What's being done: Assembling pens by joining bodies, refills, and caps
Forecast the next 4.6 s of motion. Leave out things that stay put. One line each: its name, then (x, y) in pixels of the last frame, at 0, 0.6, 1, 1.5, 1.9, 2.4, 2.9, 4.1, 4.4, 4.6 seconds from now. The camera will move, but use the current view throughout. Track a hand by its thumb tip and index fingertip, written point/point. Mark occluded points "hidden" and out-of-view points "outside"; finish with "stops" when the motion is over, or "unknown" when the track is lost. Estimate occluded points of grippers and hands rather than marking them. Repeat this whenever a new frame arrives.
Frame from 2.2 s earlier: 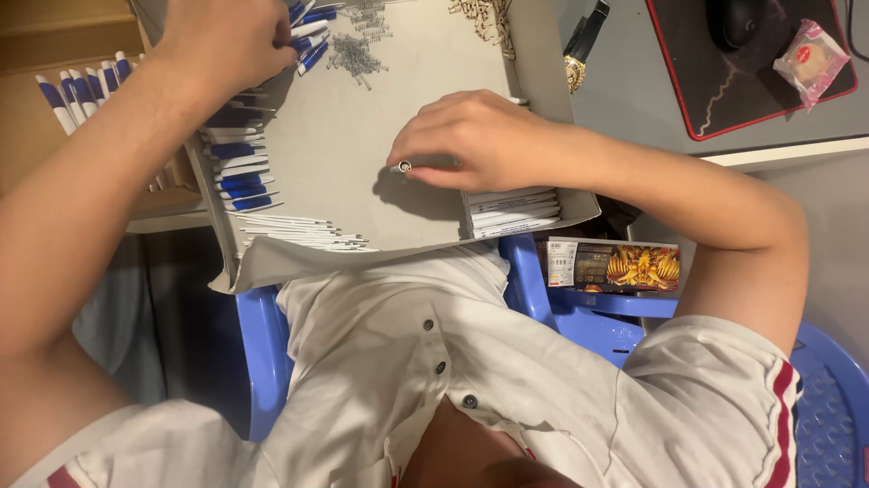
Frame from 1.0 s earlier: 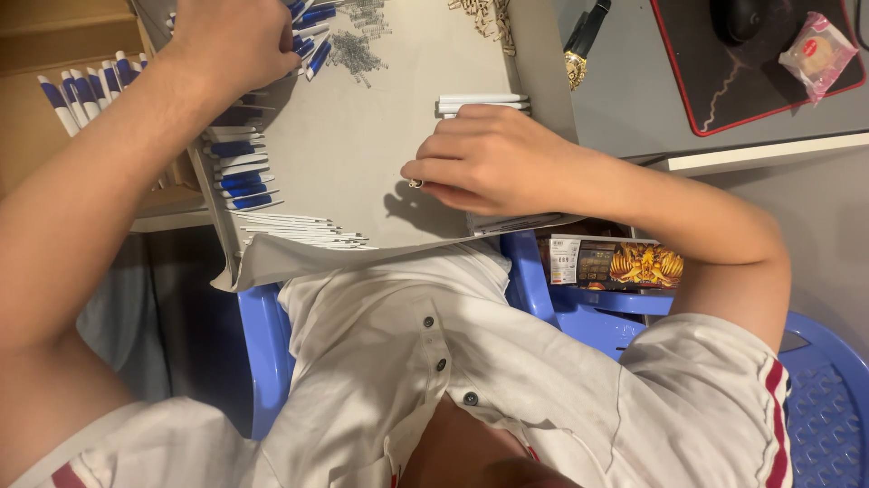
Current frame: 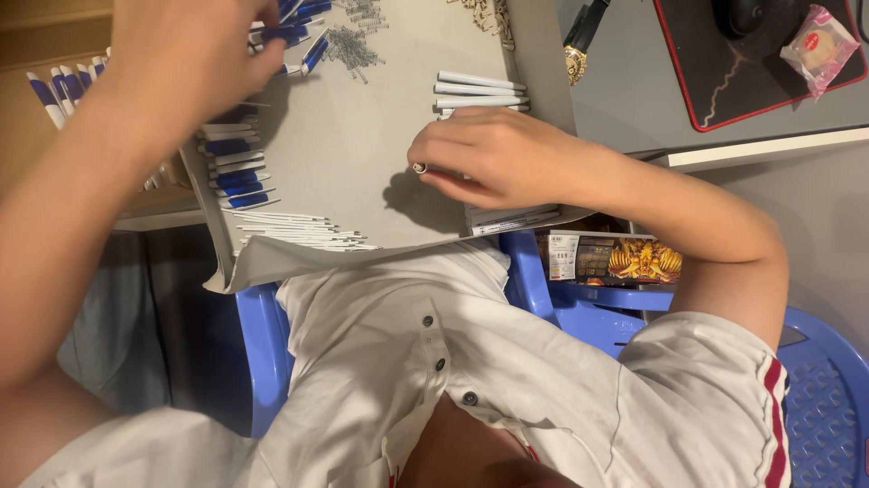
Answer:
white pen barrel: (421, 168) (423, 138) (420, 147) (419, 163) (443, 161) (446, 162) (445, 163) (387, 161) (385, 183) (389, 189)
blue pen cap with clip: (282, 33) (360, 128) (370, 155) (387, 167) (393, 169) (401, 170) (401, 173) (299, 183) (301, 206) (307, 217)
left hand: (278, 43)/(264, 32) (335, 129)/(336, 118) (353, 158)/(354, 146) (376, 169)/(377, 154) (388, 172)/(379, 156) (393, 181)/(397, 161) (393, 185)/(395, 164) (316, 185)/(325, 172) (311, 206)/(320, 196) (314, 220)/(317, 208)
right hand: (427, 174)/(419, 164) (432, 146)/(418, 134) (425, 154)/(406, 140) (418, 169)/(395, 150) (421, 175)/(397, 138) (420, 177)/(394, 138) (422, 179)/(392, 144) (480, 168)/(455, 143) (489, 193)/(480, 158) (458, 195)/(452, 167)

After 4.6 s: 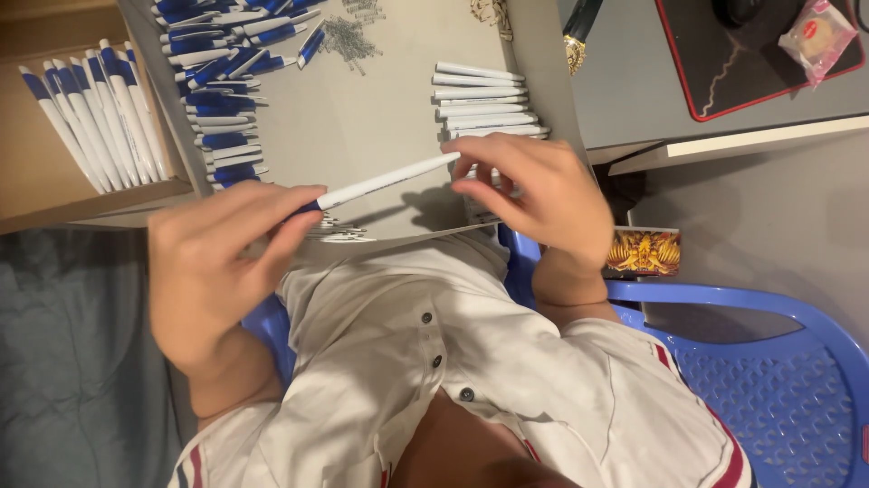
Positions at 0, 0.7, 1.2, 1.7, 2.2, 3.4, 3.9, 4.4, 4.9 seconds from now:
white pen barrel: (390, 178) (405, 183) (408, 183) (410, 189) (414, 181) (411, 178) (412, 183) (411, 186) (414, 178)
blue pen cap with clip: (307, 207) (337, 200) (344, 201) (348, 205) (334, 203) (331, 203) (334, 207) (335, 208) (331, 202)
left hand: (314, 210)/(317, 197) (348, 206)/(352, 186) (353, 209)/(356, 187) (357, 213)/(360, 190) (351, 203)/(351, 194) (351, 203)/(355, 193) (358, 209)/(359, 195) (361, 213)/(359, 193) (346, 212)/(349, 191)
right hand: (459, 183)/(452, 156) (461, 174)/(448, 167) (464, 175)/(468, 183) (462, 177)/(500, 193) (460, 175)/(454, 165) (466, 174)/(448, 160) (467, 169)/(458, 172) (469, 171)/(475, 192) (463, 173)/(458, 165)

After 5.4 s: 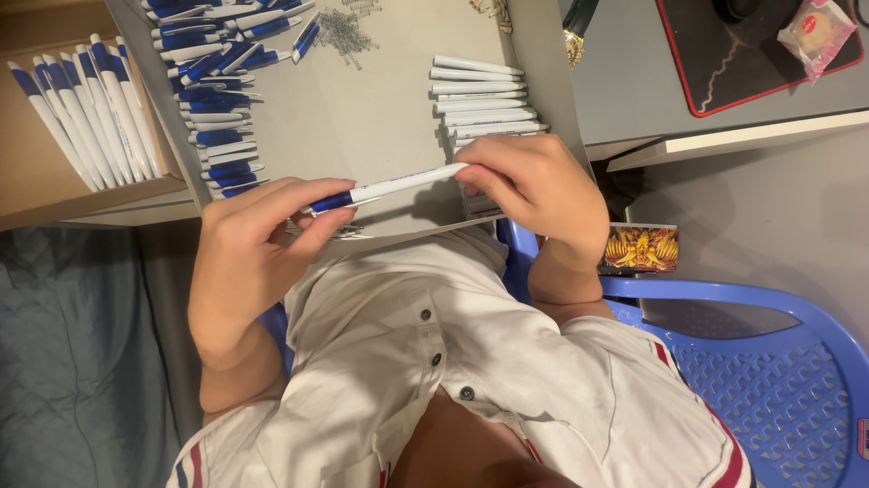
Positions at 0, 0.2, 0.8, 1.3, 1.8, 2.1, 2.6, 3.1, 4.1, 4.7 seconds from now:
right hand: (466, 167)/(466, 176) (466, 167)/(476, 187) (463, 169)/(460, 149) (469, 161)/(464, 163) (474, 160)/(486, 188) (472, 159)/(475, 174) (459, 171)/(455, 167) (460, 173)/(483, 182) (458, 177)/(455, 170) (461, 179)/(465, 183)

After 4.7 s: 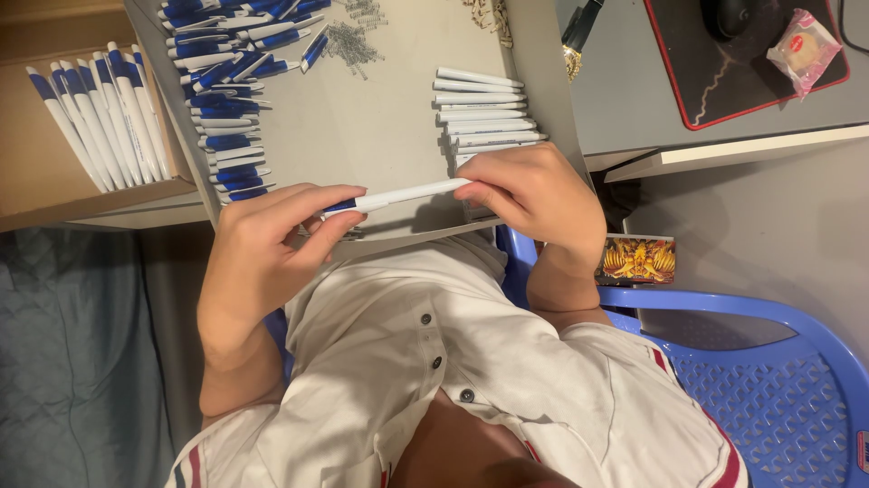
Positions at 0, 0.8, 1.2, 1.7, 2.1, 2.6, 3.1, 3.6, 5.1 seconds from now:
white pen barrel: (413, 192) (414, 196) (417, 192) (413, 188) (419, 189) (419, 193) (419, 194) (418, 195) (328, 174)
blue pen cap with clip: (339, 206) (340, 211) (342, 210) (341, 208) (347, 208) (344, 208) (344, 208) (343, 207) (225, 164)
left hand: (359, 215)/(359, 197) (359, 219)/(362, 202) (364, 221)/(362, 194) (357, 217)/(353, 194) (357, 213)/(352, 192) (358, 214)/(351, 194) (358, 216)/(351, 195) (358, 215)/(351, 195) (249, 173)/(227, 138)
right hand: (462, 186)/(466, 191) (460, 188)/(492, 201) (466, 180)/(465, 187) (463, 177)/(457, 175) (462, 180)/(456, 178) (460, 190)/(462, 185) (461, 188)/(477, 195) (460, 192)/(486, 197) (465, 179)/(448, 179)

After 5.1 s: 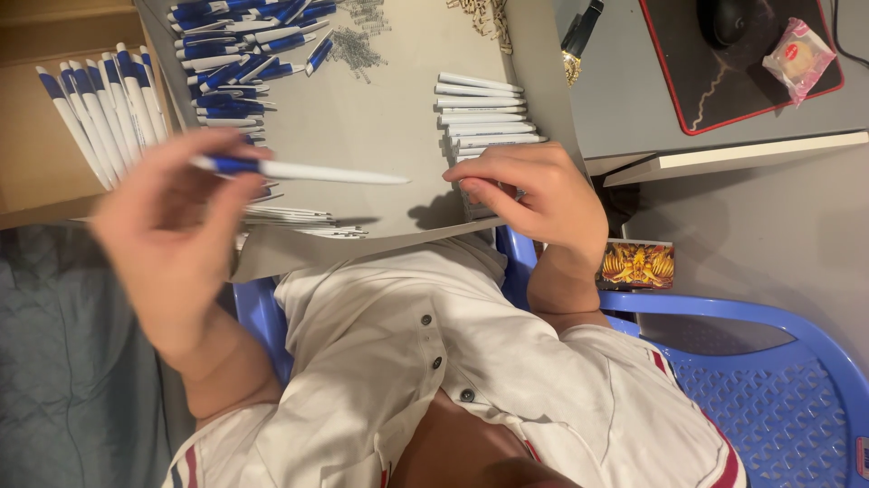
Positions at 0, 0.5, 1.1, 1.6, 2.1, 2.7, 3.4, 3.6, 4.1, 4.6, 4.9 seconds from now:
white pen barrel: (334, 174) (178, 153) (81, 141) hidden hidden hidden (69, 147) stops
blue pen cap with clip: (232, 164) hidden hidden hidden hidden hidden (39, 90) (39, 90) (39, 90) hidden hidden
right hand: (468, 180)/(451, 180) (461, 176)/(445, 184) (484, 174)/(472, 183) outside/(610, 27) outside/(551, 14) outside/(576, 30) (443, 164)/(454, 162) (441, 167)/(450, 161) (446, 167)/(444, 167) (445, 166)/(443, 165) (442, 169)/(448, 161)

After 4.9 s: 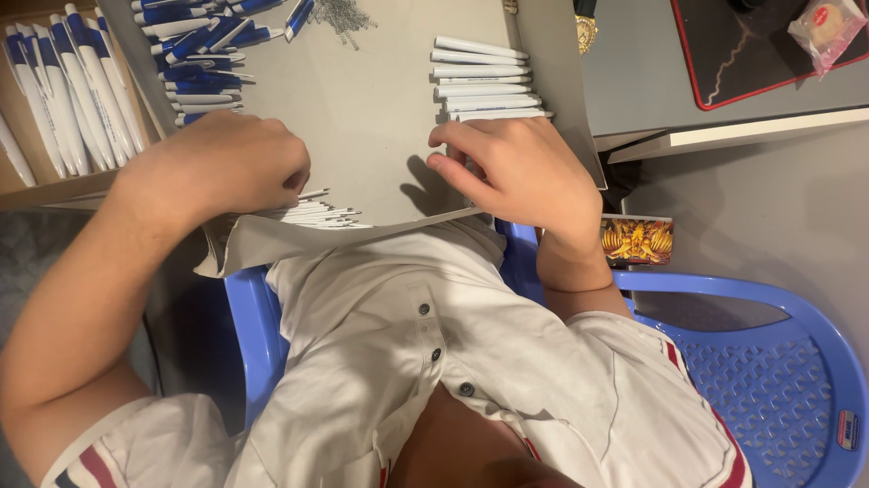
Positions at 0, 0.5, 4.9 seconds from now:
thin white pen refill: (312, 192) (390, 158) (472, 97)
left hand: (263, 183)/(247, 189) (378, 161)/(366, 158) unknown
right hand: (439, 156)/(445, 147) (441, 153)/(441, 136) (496, 120)/(495, 124)

